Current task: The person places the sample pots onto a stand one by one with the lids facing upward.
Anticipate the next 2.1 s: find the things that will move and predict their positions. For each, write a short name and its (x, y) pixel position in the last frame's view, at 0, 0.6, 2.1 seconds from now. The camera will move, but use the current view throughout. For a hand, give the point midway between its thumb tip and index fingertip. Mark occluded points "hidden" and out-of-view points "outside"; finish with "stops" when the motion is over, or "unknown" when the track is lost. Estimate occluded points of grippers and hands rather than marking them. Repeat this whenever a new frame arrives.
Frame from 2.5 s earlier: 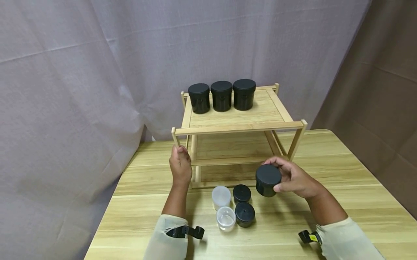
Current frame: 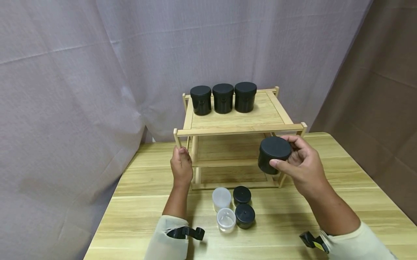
large black lidded pot: (274, 155) (279, 150) (274, 100)
right hand: (281, 151) (285, 145) (280, 94)

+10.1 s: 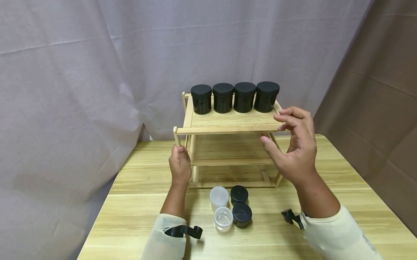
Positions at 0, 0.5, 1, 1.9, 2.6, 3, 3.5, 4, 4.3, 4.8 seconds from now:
right hand: (275, 127) (285, 131) (280, 146) (265, 176) (261, 180) (256, 186) (251, 190) (249, 190) (248, 192) (248, 195)

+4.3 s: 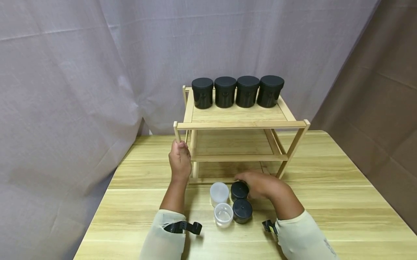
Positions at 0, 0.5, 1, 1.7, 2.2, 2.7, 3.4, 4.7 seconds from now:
small black lidded pot: (240, 190) (239, 190) (240, 190) (242, 186) (246, 183) (246, 181) (243, 178) (240, 168)
right hand: (249, 189) (248, 192) (248, 192) (249, 188) (251, 185) (251, 182) (248, 178) (244, 167)

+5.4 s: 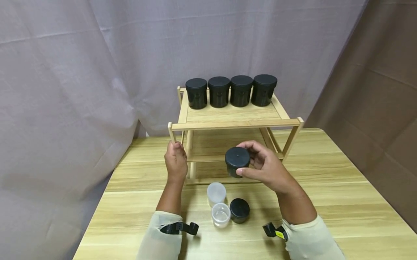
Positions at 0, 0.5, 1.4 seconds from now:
small black lidded pot: (237, 161) (234, 155) (220, 123)
right hand: (243, 160) (240, 152) (226, 120)

